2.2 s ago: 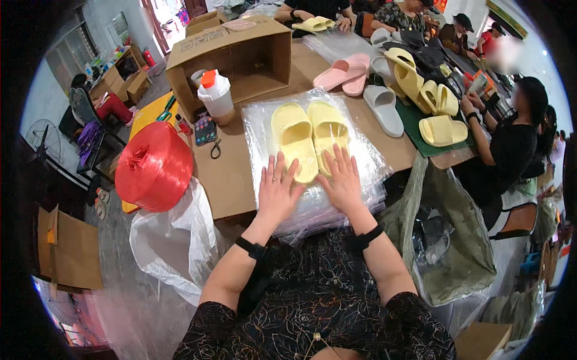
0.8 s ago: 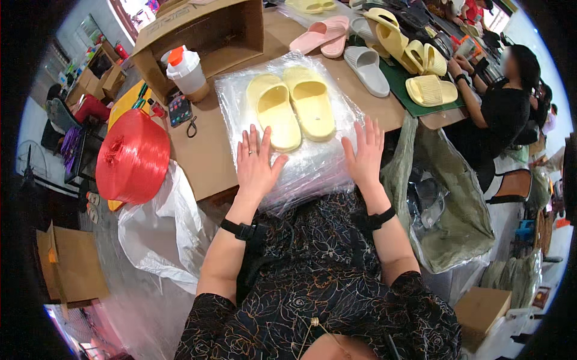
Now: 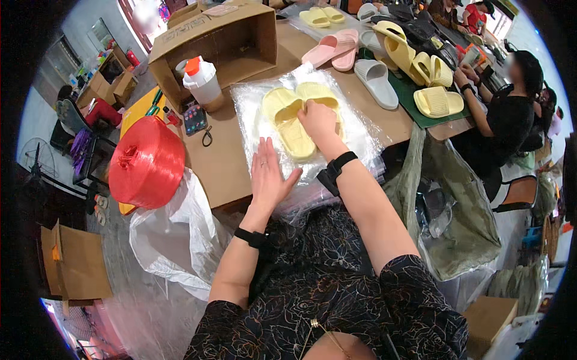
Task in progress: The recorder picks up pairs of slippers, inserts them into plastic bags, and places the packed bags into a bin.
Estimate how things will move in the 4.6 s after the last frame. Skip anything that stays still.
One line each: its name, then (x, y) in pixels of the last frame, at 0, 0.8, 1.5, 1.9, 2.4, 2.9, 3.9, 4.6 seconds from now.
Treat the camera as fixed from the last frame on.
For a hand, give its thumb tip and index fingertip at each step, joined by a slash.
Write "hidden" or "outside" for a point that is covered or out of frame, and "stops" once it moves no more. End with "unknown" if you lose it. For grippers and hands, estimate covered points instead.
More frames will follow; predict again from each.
bagged pair of yellow slippers: (302, 117) (459, 196) (438, 200) stops
pair of yellow slippers: (438, 102) (438, 102) (438, 102) (438, 102) (422, 83) (333, 115) (331, 130) (404, 162)
left hand: (298, 169)/(267, 139) (293, 169)/(272, 142) (294, 170)/(272, 144) (293, 173)/(270, 146) (297, 172)/(274, 145) (298, 170)/(274, 144) (298, 169)/(281, 145) (300, 166)/(292, 137)
right hand: (299, 110)/(309, 111) (460, 187)/(462, 193) (411, 123)/(413, 119) (427, 97)/(445, 94) (423, 78)/(425, 83) (322, 101)/(323, 104) (325, 131)/(343, 123) (411, 158)/(407, 164)

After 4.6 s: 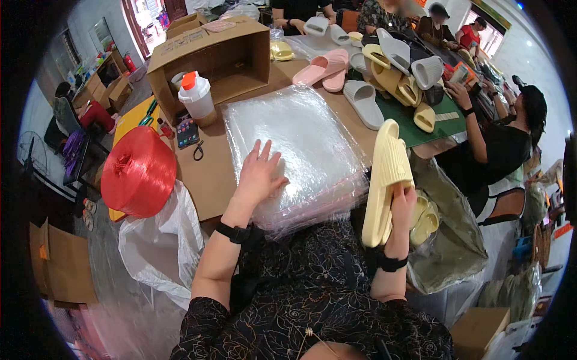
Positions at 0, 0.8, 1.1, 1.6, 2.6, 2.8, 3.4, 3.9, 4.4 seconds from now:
pair of yellow slippers: (388, 180) (336, 220) (341, 215) (307, 167) (293, 144) stops
left hand: (287, 183)/(280, 155) (297, 170)/(299, 157) (303, 180)/(311, 163) (310, 201)/(327, 186) (245, 198)/(237, 184) (250, 194)/(244, 192) (241, 213)/(246, 190) (254, 223)/(254, 219) (242, 193)/(242, 195)
right hand: (395, 176)/(391, 181) (356, 215)/(355, 211) (347, 212)/(357, 217) (308, 165)/(316, 168) (358, 169)/(355, 175) (345, 173)/(347, 179) (361, 188)/(356, 171) (355, 196)/(352, 189) (359, 173)/(358, 173)

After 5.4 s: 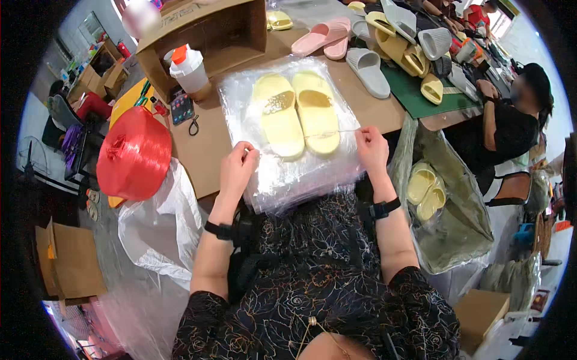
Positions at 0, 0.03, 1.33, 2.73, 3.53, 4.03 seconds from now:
pair of yellow slippers: (295, 114) (295, 114) (295, 114) (290, 111) (430, 160) (428, 202)
clear plastic bag: (292, 121) (293, 123) (294, 119) (291, 113) (423, 161) (426, 202)
left hand: (256, 154)/(253, 152) (257, 155)/(254, 153) (290, 164)/(295, 142) (286, 167)/(269, 138) (285, 162)/(266, 137) (284, 163)/(263, 138)
right hand: (360, 131)/(363, 132) (360, 131)/(363, 132) (353, 149)/(359, 131) (290, 104)/(297, 105) (435, 161)/(435, 167) (420, 216)/(418, 217)

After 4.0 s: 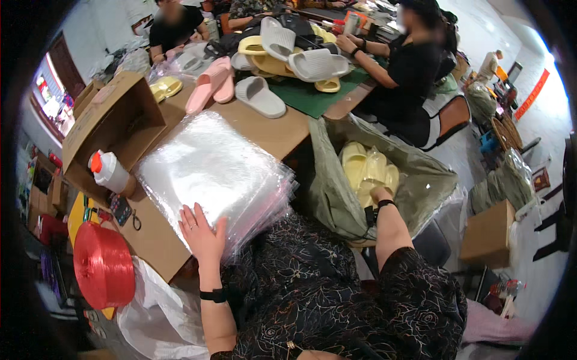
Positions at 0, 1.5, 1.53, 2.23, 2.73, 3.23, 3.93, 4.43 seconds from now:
pair of yellow slippers: (377, 178) (354, 188) stops
pair of light gray slippers: (300, 54) (300, 54) (300, 54) (300, 54) (306, 54) (289, 60) (233, 137) (245, 134)
right hand: (377, 194)/(376, 196) (399, 306)/(338, 352) (398, 308)/(339, 353) (422, 279)/(372, 323) (319, 65)/(333, 59) (299, 74)/(303, 74) (220, 147)/(222, 144) (254, 122)/(264, 109)

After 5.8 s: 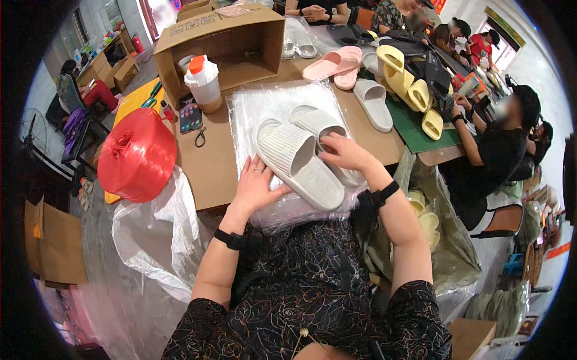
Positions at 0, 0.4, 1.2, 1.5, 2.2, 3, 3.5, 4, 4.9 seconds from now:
pair of light gray slippers: (311, 155) (335, 147) (334, 231) (343, 215) (300, 133) (302, 139) stops
clear plastic bag: (288, 148) (288, 148) (294, 144) (296, 148) (297, 147) (299, 155) (299, 157) (299, 153) (297, 144)
left hand: (290, 189)/(276, 157) (289, 189)/(275, 156) (295, 160)/(296, 154) (305, 173)/(311, 162) (305, 183)/(317, 170) (243, 190)/(244, 167) (243, 209)/(252, 200) (247, 184)/(248, 185) (289, 181)/(294, 160)
right hand: (319, 157)/(321, 144) (337, 141)/(344, 142) (351, 236)/(349, 222) (349, 217)/(354, 208) (296, 135)/(305, 132) (347, 211)/(343, 202) (351, 207)/(347, 196) (362, 177)/(357, 182) (349, 161)/(360, 154)

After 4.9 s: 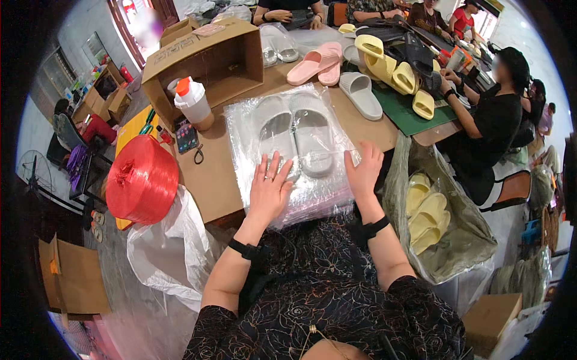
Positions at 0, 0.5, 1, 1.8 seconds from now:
left hand: (289, 182)/(290, 161) (289, 182)/(290, 162) (288, 183)/(288, 163) (293, 182)/(276, 156)
right hand: (344, 154)/(354, 146) (318, 172)/(325, 151) (301, 179)/(306, 151) (314, 173)/(319, 152)

